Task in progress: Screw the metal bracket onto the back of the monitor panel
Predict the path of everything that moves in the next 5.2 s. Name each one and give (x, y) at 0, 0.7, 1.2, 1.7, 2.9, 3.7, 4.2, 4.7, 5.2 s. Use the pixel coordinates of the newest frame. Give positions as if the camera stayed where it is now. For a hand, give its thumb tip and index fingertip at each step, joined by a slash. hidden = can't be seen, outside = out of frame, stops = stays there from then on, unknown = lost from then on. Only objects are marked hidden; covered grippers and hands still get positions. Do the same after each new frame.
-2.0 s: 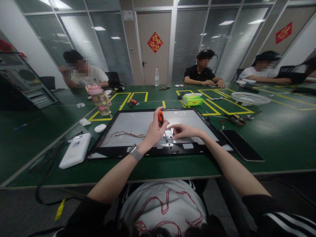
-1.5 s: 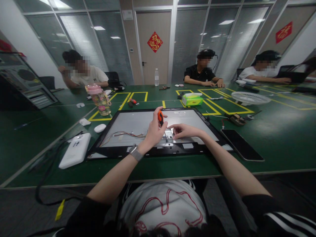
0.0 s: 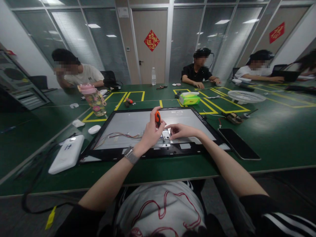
left hand: (164, 124)/(160, 108) (163, 124)/(159, 109) (163, 123)/(159, 108) (163, 123)/(159, 108) (166, 125)/(162, 108) (165, 125)/(161, 108) (163, 124)/(160, 108) (159, 119)/(159, 106) (157, 117)/(159, 109)

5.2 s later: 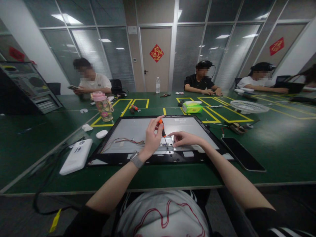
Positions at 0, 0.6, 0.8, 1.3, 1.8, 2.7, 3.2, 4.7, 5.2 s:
left hand: (162, 124)/(164, 117) (159, 124)/(162, 119) (162, 124)/(163, 120) (157, 123)/(161, 117) (162, 124)/(163, 121) (162, 124)/(163, 122) (155, 123)/(160, 118) (157, 124)/(160, 116) (158, 124)/(163, 118)

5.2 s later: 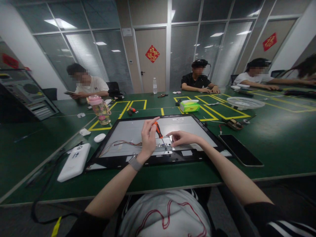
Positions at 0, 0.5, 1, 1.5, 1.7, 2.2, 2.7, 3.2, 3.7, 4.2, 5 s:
left hand: (155, 125)/(159, 119) (161, 125)/(159, 120) (155, 125)/(157, 118) (158, 125)/(158, 119) (160, 127)/(160, 119) (164, 129)/(161, 117) (166, 131)/(162, 117) (167, 132)/(162, 118) stops

